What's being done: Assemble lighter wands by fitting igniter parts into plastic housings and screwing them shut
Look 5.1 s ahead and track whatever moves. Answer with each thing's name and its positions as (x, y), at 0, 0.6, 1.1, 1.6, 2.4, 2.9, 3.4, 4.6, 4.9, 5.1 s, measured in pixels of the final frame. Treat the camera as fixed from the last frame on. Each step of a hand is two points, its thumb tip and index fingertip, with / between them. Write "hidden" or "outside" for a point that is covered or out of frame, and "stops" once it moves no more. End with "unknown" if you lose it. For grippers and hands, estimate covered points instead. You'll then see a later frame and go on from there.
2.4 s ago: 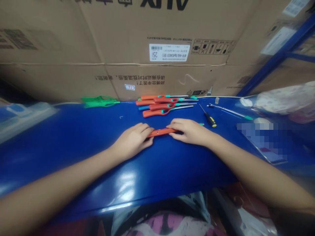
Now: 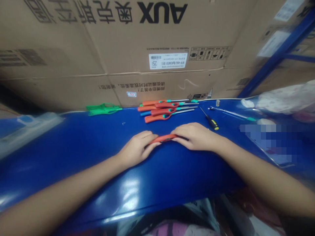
orange lighter wand: (166, 138) (164, 132) (164, 134) (163, 134) (168, 138) (167, 139) (164, 145) (173, 140) stops
black and yellow screwdriver: (212, 122) (212, 122) (212, 122) (212, 122) (212, 122) (174, 124) (117, 126) (179, 109) (178, 113) (177, 115)
small screw: hidden hidden hidden hidden hidden (120, 126) (120, 126) (157, 125) (156, 132) (155, 132)
left hand: (160, 145)/(161, 142) (158, 140)/(158, 136) (159, 141)/(157, 137) (157, 142)/(156, 138) (158, 142)/(163, 135) (158, 146)/(159, 138) (158, 154)/(163, 144) (156, 135)/(159, 135) (154, 131)/(159, 133) (155, 131)/(158, 135)
right hand: (172, 141)/(170, 139) (179, 134)/(175, 124) (177, 131)/(173, 130) (177, 133)/(175, 133) (180, 134)/(180, 127) unknown

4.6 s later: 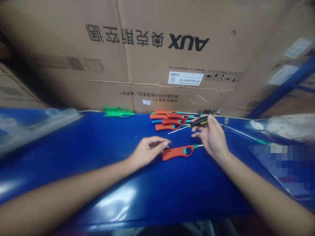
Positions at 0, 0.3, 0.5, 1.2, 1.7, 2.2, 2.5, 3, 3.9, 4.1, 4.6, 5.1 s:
orange lighter wand: (185, 151) (185, 151) (185, 151) (185, 151) (185, 151) (184, 150) (183, 151) (182, 151) (182, 157) (182, 157) stops
black and yellow screwdriver: (195, 123) (195, 126) (194, 127) (194, 129) (197, 128) (197, 131) (197, 133) (199, 134) (189, 141) (187, 141) (191, 144) (186, 142)
small screw: (169, 134) (168, 140) (167, 141) (167, 143) (170, 147) (171, 151) (174, 156) (175, 152) hidden hidden hidden hidden
left hand: (168, 144)/(171, 144) (168, 140)/(170, 142) (168, 140)/(169, 144) (170, 143)/(169, 145) (171, 149)/(169, 149) (173, 154)/(171, 155) (173, 159)/(173, 160) (174, 164)/(176, 148) (174, 168)/(178, 156) stops
right hand: (207, 115)/(202, 119) (207, 118)/(201, 122) (206, 119)/(200, 122) (206, 121)/(200, 123) (211, 118)/(204, 121) (211, 120)/(203, 121) (201, 131)/(200, 118) (191, 144)/(205, 120) (184, 153)/(188, 128) (182, 151)/(186, 128) (186, 147)/(185, 130) (193, 139)/(185, 128)

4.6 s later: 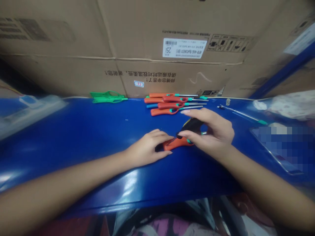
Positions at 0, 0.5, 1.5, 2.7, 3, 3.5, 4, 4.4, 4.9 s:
black and yellow screwdriver: (190, 127) (183, 124) (170, 127) (183, 124) (189, 123) (180, 118) (185, 122) stops
right hand: (184, 131)/(182, 111) (192, 122)/(182, 109) (175, 122)/(158, 114) (177, 128)/(168, 114) (178, 130)/(168, 116) (178, 122)/(165, 108) (174, 130)/(170, 118) (175, 125)/(172, 116) (176, 120)/(170, 110)

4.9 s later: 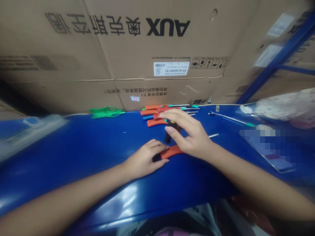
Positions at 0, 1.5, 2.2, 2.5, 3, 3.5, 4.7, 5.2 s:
orange lighter wand: (176, 150) (164, 105) stops
black and yellow screwdriver: (169, 132) hidden hidden hidden (204, 123) stops
green housing half: (107, 114) (107, 114) (110, 112) (111, 113) (173, 149) (166, 144) (176, 159) (170, 155)
green housing half: (106, 111) (106, 111) (109, 110) (111, 112) (171, 146) (163, 139) (170, 140) (164, 137)
metal igniter tube with teal tip: (232, 119) (232, 119) (232, 119) (232, 119) (232, 119) (232, 119) (244, 123) (226, 107)
left hand: (168, 160)/(172, 151) (152, 105)/(152, 101) (110, 119)/(111, 109) (110, 116)/(112, 114) (159, 151)/(163, 145) (160, 146)/(160, 132) (167, 174)/(174, 149) (159, 160)/(166, 149)
right hand: (167, 131)/(161, 123) (204, 125)/(201, 118) (195, 124)/(196, 119) (194, 125)/(195, 120) (173, 154)/(168, 147) (175, 154)/(174, 149) (217, 117)/(217, 111) (225, 113)/(224, 110)

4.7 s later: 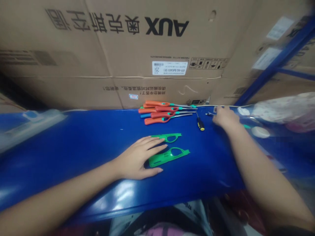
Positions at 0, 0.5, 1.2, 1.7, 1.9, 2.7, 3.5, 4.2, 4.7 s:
green housing half: (168, 156) (163, 152) (159, 149) (156, 143) (156, 144) (154, 144) stops
metal igniter tube with teal tip: (240, 124) (224, 108) (177, 133) (174, 137) (174, 141) (173, 142) (172, 144) (174, 144) (175, 145)
left hand: (160, 171)/(168, 147) (154, 157)/(161, 147) (154, 151)/(157, 147) (156, 148)/(153, 142) (156, 148)/(154, 138) (156, 150)/(155, 140) (156, 149)/(156, 141) (154, 147)/(156, 146) (154, 144)/(156, 143)
right hand: (213, 117)/(214, 112) (222, 114)/(221, 111) (172, 134)/(173, 134) (175, 138)/(171, 137) (175, 142)/(175, 142) (175, 143)/(172, 144) (172, 142)/(175, 144) (167, 148)/(164, 146) (166, 148)/(166, 148)

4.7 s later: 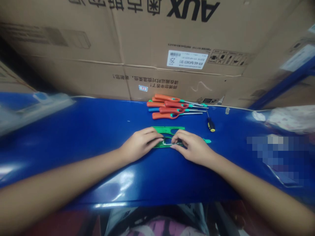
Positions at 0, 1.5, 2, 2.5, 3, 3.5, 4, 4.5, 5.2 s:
metal igniter tube with teal tip: (183, 143) (186, 148) (187, 148) (186, 148) (184, 148) (185, 149) (188, 148) (189, 148) (205, 148)
left hand: (162, 140)/(164, 139) (162, 142)/(163, 142) (162, 142)/(162, 143) (162, 141)/(163, 142) (163, 138)/(164, 139) (161, 146)/(165, 145) (164, 146)/(167, 145) (165, 152)/(169, 142) (166, 153)/(167, 150)
right hand: (173, 146)/(173, 145) (170, 151)/(165, 149) (168, 151)/(167, 150) (171, 152)/(171, 152) (169, 154)/(169, 154) (173, 139)/(171, 143) (170, 144)/(171, 147) (174, 144)/(173, 148) (171, 154)/(168, 152)

